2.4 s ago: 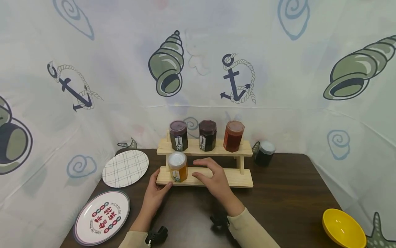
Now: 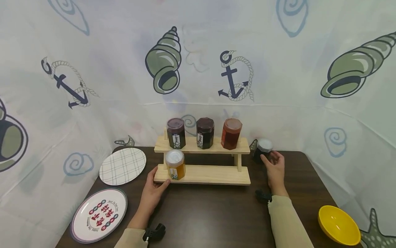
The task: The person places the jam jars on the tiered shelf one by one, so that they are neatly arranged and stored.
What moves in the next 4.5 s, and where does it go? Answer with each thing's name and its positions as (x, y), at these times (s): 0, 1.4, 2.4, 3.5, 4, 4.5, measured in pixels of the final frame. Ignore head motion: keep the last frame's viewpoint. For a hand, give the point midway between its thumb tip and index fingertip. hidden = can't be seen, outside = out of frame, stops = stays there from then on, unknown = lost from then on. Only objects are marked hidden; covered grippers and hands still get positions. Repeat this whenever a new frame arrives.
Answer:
dark purple jam jar with white lid: (262, 150) (264, 150) (266, 153) (277, 149) (253, 145) (227, 153)
right hand: (263, 152) (257, 152) (260, 153) (273, 146) (245, 145) (218, 154)

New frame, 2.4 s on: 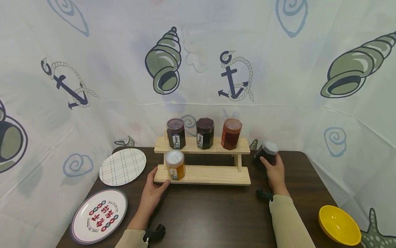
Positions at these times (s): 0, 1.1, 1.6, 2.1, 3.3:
dark purple jam jar with white lid: (266, 154) (277, 149) (253, 145) (227, 154) (207, 167)
right hand: (260, 153) (273, 146) (245, 146) (218, 154) (202, 169)

